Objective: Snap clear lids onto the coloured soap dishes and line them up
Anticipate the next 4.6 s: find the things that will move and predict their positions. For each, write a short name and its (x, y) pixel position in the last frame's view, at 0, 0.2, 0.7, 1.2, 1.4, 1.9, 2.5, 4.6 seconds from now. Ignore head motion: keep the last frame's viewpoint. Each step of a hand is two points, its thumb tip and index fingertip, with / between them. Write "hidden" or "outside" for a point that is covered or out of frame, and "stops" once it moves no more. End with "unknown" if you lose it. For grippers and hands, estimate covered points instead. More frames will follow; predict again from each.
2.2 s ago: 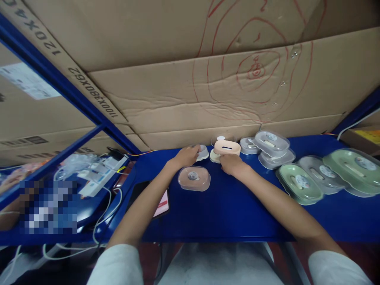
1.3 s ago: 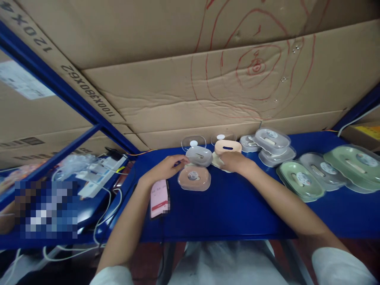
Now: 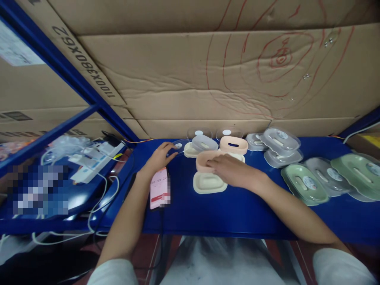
peach slotted soap tray: (208, 162) (225, 141) (232, 139) (232, 147) stops
grey slotted soap tray: (281, 141) (281, 141) (281, 141) (266, 135) (213, 153) (194, 157) (196, 153) (228, 136)
cream soap dish base: (210, 182) (210, 182) (205, 167) (200, 165) (207, 165) stops
cream soap dish base: hidden hidden hidden hidden hidden hidden (196, 160) (203, 163)
clear lid with sticker: (281, 138) (281, 138) (281, 138) (267, 132) (213, 150) (197, 140) stops
left hand: (179, 151)/(178, 149) (186, 156)/(187, 153) (199, 179)/(204, 172) (206, 174)/(208, 156) (211, 178)/(200, 141) (182, 150)/(180, 141) (185, 154)/(182, 144) (199, 171)/(198, 169)
right hand: (220, 169)/(209, 167) (230, 149)/(223, 145) (234, 153)/(226, 148) (256, 144)/(259, 121) (219, 167)/(212, 134) (198, 151)/(198, 130) (198, 143)/(202, 152) (257, 140)/(254, 137)

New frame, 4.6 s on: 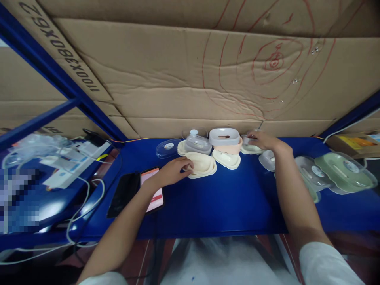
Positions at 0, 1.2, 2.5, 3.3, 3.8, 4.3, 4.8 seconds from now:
green slotted soap tray: (310, 188) (310, 188) (310, 188) (222, 166) (223, 169) stops
grey slotted soap tray: (251, 141) (252, 145) (244, 137) (244, 137) (250, 142) (232, 146) (232, 146)
grey slotted soap tray: (268, 161) (268, 161) (268, 161) (268, 161) (268, 161) (269, 156) (272, 151)
cream soap dish base: (198, 163) (196, 162) (195, 163) (187, 162) stops
clear lid with sticker: (297, 180) (297, 180) (234, 162) (244, 165) (250, 166) stops
clear lid with sticker: (269, 158) (269, 158) (269, 158) (269, 158) (269, 158) (272, 152) (284, 144)
left hand: (193, 171)/(193, 170) (202, 176)/(204, 175) (203, 178)/(205, 176) (208, 183)/(214, 174) (209, 187)/(213, 182) (207, 185)/(210, 181) (207, 184)/(208, 181)
right hand: (250, 140)/(247, 137) (252, 159)/(246, 149) (239, 170)/(236, 165) (237, 173)/(228, 169) (255, 156)/(247, 150) (276, 153)/(277, 143) (271, 160)/(270, 153)

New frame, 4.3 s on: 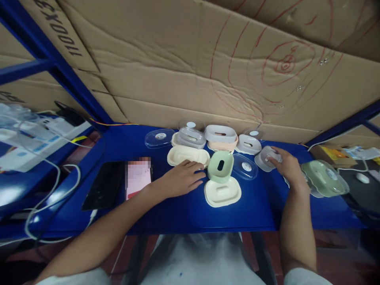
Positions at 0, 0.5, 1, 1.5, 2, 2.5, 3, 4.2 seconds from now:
green slotted soap tray: (325, 177) (325, 177) (325, 177) (325, 177) (325, 177) (325, 177) (325, 177) (320, 167)
grey slotted soap tray: (268, 158) (268, 153) (252, 144) stops
grey slotted soap tray: (300, 176) (300, 176) (300, 176) (289, 170) (287, 168) (285, 166) hidden (270, 148)
clear lid with sticker: (271, 154) (283, 147) stops
clear lid with sticker: (301, 174) (301, 174) (301, 174) (288, 167) (286, 165) (285, 162) (270, 147) hidden
right hand: (269, 156)/(270, 146) (263, 161)/(262, 155) (273, 151)/(272, 145) (279, 164)/(288, 155) (279, 163)/(286, 154) (281, 156)/(289, 151) (271, 152)/(275, 142) (312, 170)/(332, 163)

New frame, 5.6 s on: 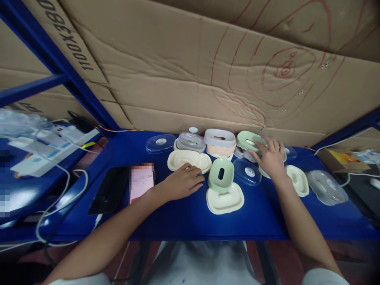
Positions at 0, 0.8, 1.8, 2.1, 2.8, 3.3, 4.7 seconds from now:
green slotted soap tray: (251, 142) (252, 138) (225, 141) stops
grey slotted soap tray: (327, 188) (327, 188) (327, 188) (325, 187) (263, 144) (255, 139) (252, 136)
cream soap dish base: hidden (241, 141) (246, 153) stops
clear lid with sticker: (329, 184) (329, 184) (329, 184) (326, 184) (255, 190) stops
left hand: (202, 184)/(201, 182) (201, 185)/(202, 182) (201, 184)/(202, 182) (202, 184)/(202, 182) (202, 185)/(201, 182) (201, 185)/(201, 182) (215, 229)/(225, 214)
right hand: (251, 150)/(254, 142) (250, 150)/(255, 143) (284, 152)/(284, 143) (315, 185)/(326, 179) (267, 144)/(269, 134) (257, 141)/(260, 140) (257, 143)/(251, 138)

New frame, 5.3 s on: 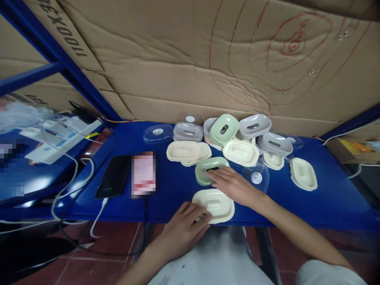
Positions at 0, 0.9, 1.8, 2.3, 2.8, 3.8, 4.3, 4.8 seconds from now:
green slotted soap tray: (211, 169) (207, 170) (212, 191) (204, 186) (209, 195) (222, 202) hidden hidden
cream soap dish base: (183, 151) (183, 151) (183, 151) (183, 151) (183, 151) (183, 151) (183, 150) (198, 183)
clear lid with sticker: (256, 178) (256, 178) (256, 178) (266, 173) (210, 194) (223, 200) hidden hidden
left hand: (206, 222)/(213, 218) (198, 199)/(207, 185) (205, 210)/(211, 206) (197, 201)/(197, 198) (203, 210)/(201, 181) (207, 215)/(210, 187) (189, 175)/(188, 157) (197, 195)/(209, 189)
right hand: (216, 184)/(206, 176) (222, 221)/(213, 207) (226, 208)/(216, 198) (257, 178)/(269, 161) (209, 215)/(204, 188) (225, 219)/(217, 200) unknown

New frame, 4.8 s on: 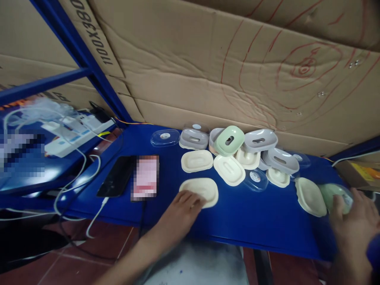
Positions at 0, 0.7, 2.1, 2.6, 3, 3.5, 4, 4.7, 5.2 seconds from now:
green slotted soap tray: (229, 140) (229, 140) (195, 184) (192, 185) (193, 185) (194, 189) stops
cream soap dish base: (199, 192) (189, 185) (178, 189) (186, 196) (193, 202) (194, 204) hidden hidden hidden
cream soap dish base: (229, 169) (230, 188) (236, 193) stops
clear lid with sticker: hidden hidden hidden hidden hidden hidden hidden (188, 142) (197, 187)
left hand: (196, 205)/(209, 200) (190, 202)/(199, 193) (187, 201)/(182, 180) (188, 202)/(187, 182) (184, 200)/(185, 182) (189, 205)/(192, 191) (191, 205)/(195, 191) (190, 204)/(193, 189) (191, 204)/(181, 178)

